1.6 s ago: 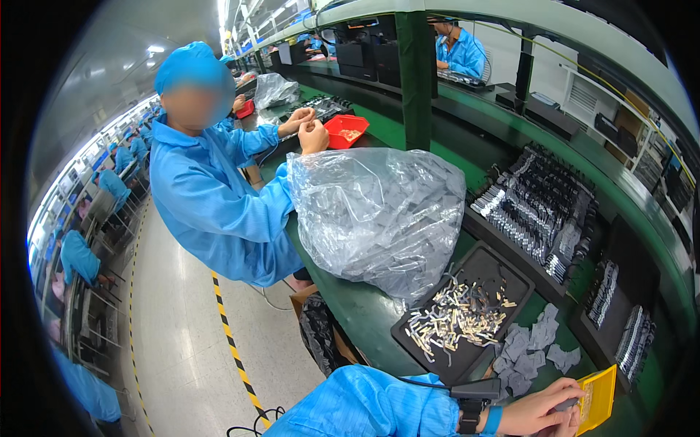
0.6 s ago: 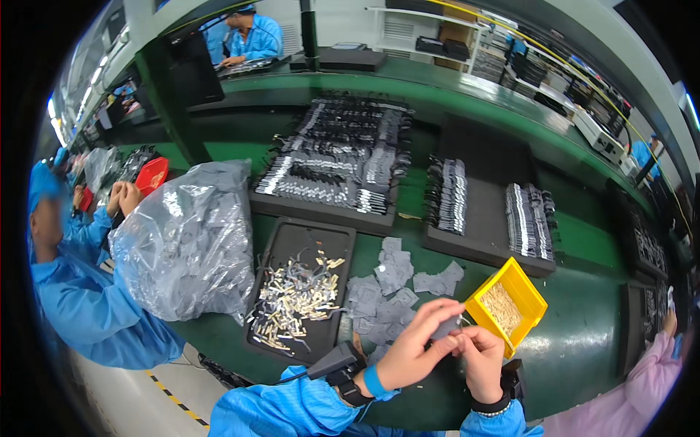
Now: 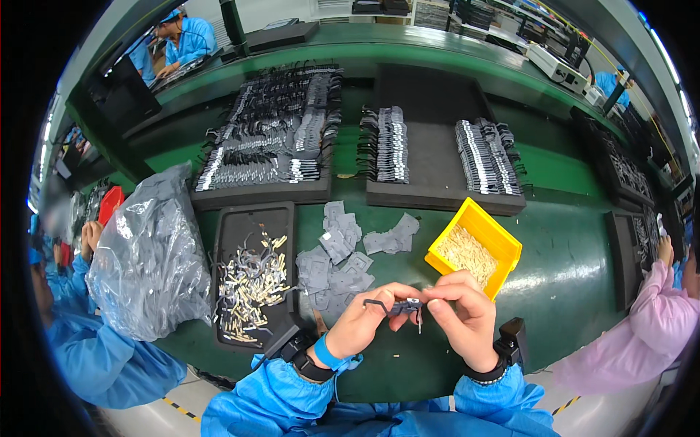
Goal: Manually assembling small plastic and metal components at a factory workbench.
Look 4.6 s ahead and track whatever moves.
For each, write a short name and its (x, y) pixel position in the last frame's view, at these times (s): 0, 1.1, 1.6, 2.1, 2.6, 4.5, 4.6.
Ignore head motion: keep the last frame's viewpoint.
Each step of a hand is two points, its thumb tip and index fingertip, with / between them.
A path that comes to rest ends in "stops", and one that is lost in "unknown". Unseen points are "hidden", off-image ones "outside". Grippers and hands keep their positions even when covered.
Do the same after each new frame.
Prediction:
left hand: (387, 295)/(420, 298) (401, 311)/(420, 303) (400, 312)/(412, 301) (403, 311)/(409, 300) (403, 315)/(411, 304) (402, 309)/(414, 297) (403, 309)/(412, 295)
right hand: (430, 305)/(428, 295) (417, 316)/(423, 306) (415, 314)/(424, 306) (421, 316)/(424, 302) (416, 317)/(421, 310) (424, 307)/(423, 304) (424, 307)/(424, 303)

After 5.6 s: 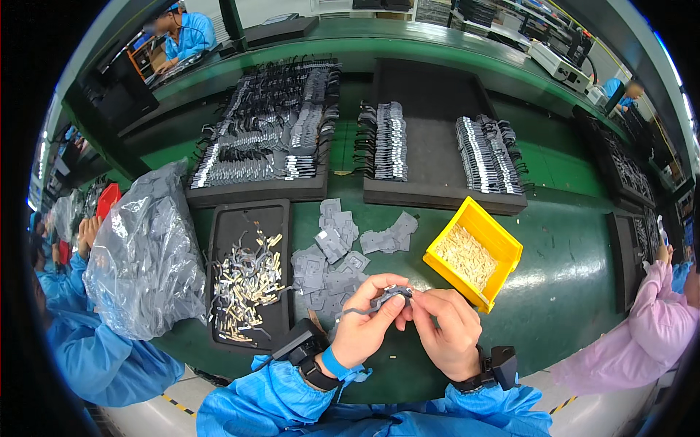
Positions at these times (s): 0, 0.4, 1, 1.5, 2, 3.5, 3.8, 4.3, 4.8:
gray plastic plate with black flex cable: (394, 296) (393, 301) (394, 309) (395, 309) (393, 312) (388, 300) (393, 302) (390, 299) (389, 297)
left hand: (401, 300)/(406, 282) (400, 306)/(397, 288) (403, 313)/(392, 299) (400, 314)/(392, 301) (401, 316)/(395, 306) (389, 305)/(385, 287) (400, 311)/(397, 286) (399, 306)/(402, 296) (402, 301)/(401, 292)
right hand: (418, 302)/(421, 296) (415, 309)/(421, 303) (415, 317)/(422, 313) (414, 318)/(422, 314) (416, 321)/(420, 315) (405, 326)/(402, 314) (413, 317)/(411, 313) (411, 317)/(408, 310) (412, 313)/(407, 303)

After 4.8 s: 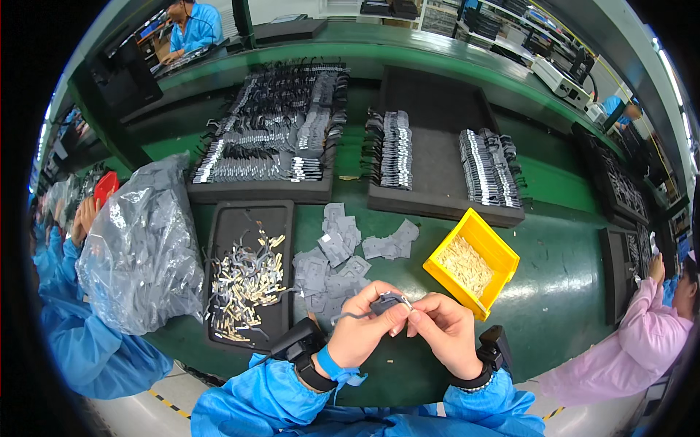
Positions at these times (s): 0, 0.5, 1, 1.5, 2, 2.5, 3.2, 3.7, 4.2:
gray plastic plate with black flex cable: (390, 303) (400, 306) (398, 307) (392, 302) (398, 306) (397, 306) (415, 343) (486, 119) hidden
left hand: (403, 307)/(403, 298) (409, 312)/(407, 294) (385, 293)/(394, 301) (393, 297)/(395, 295) (398, 302)/(397, 304) (392, 298)/(392, 301) (417, 328)/(433, 319) (435, 345)/(442, 323) (428, 353)/(444, 334)
right hand: (413, 319)/(408, 309) (419, 311)/(419, 306) (409, 317)/(411, 309) (405, 320)/(406, 318) (411, 319)/(415, 318) (409, 317)/(408, 316) (421, 337)/(419, 326) (500, 123)/(502, 114) (479, 128)/(478, 125)

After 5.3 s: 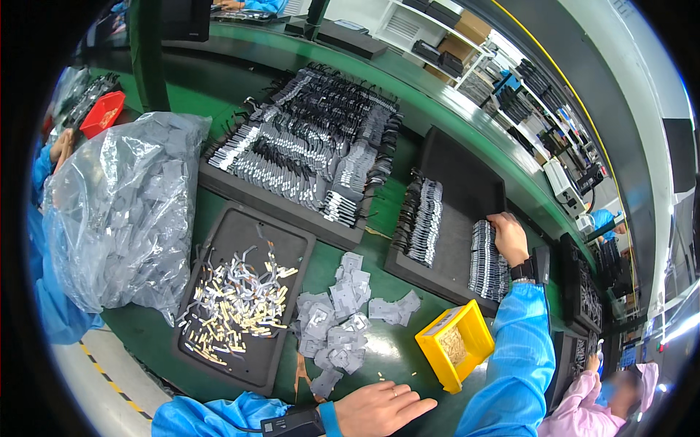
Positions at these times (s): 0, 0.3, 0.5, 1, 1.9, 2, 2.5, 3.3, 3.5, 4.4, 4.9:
thin black flex cable with adhesive tabs: hidden hidden hidden hidden (241, 293) (235, 286) (232, 301) (396, 374) (418, 360) (407, 365) (399, 358)
left hand: (415, 416)/(434, 403) (414, 417)/(433, 404) (412, 421)/(434, 408) (306, 317)/(319, 306) (235, 300)/(237, 293) (229, 293)/(234, 281) (243, 310)/(245, 292) (362, 356)/(361, 315) (402, 391)/(410, 365) (398, 372)/(404, 363) (391, 365)/(401, 356)
right hand: (497, 224)/(490, 218) (500, 232)/(484, 216) (517, 228)/(508, 211) (388, 399)/(384, 393) (362, 390)/(357, 384) (363, 390)/(358, 384) (360, 393)/(355, 384) (393, 388)/(385, 389) (401, 376)/(401, 374) (410, 370)/(417, 364) (470, 357)/(475, 356)

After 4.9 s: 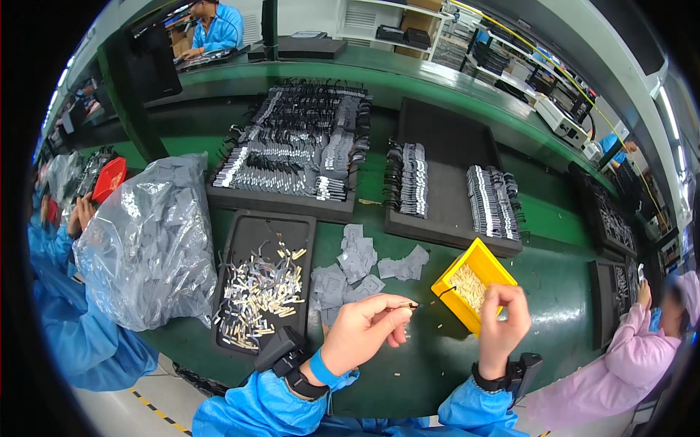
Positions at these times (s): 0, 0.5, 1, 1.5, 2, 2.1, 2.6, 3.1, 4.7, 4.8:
left hand: (404, 314)/(413, 305) (402, 309)/(401, 288) (406, 316)/(410, 302) (404, 314)/(405, 290) (405, 312)/(412, 294) (404, 314)/(414, 296) (403, 322)/(420, 307) (405, 323)/(421, 304) (407, 318)/(408, 294) (407, 319)/(408, 295)
right hand: (487, 294)/(490, 292) (469, 305)/(473, 299) (417, 318)/(422, 312) (473, 301)/(477, 299) (445, 312)/(448, 306) (434, 313)/(440, 307) (421, 320)/(427, 314) stops

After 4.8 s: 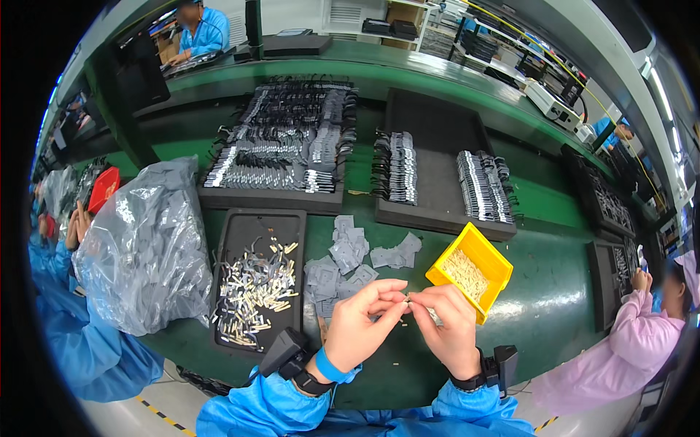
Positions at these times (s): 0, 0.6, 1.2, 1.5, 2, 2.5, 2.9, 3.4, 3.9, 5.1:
thin black flex cable with adhesive tabs: (407, 299) (412, 299) (413, 297) (414, 297) (412, 305) (408, 301) (414, 318) (409, 349) (393, 358) (427, 332)
left hand: (402, 307)/(401, 283) (402, 307)/(400, 285) (403, 309)/(406, 296) (402, 305)/(407, 294) (405, 312)/(411, 296) (401, 310)/(407, 285) (406, 311)/(403, 284) (409, 347)/(403, 305) (387, 346)/(384, 312) (370, 342)/(377, 330)
right hand: (415, 306)/(419, 297) (427, 305)/(431, 299) (487, 279)/(491, 278) (493, 276)/(493, 269) (416, 309)/(423, 304) (446, 306)/(452, 308) (491, 289)/(489, 286) (413, 365)/(410, 366) (398, 368)/(394, 370) (430, 340)/(426, 341)

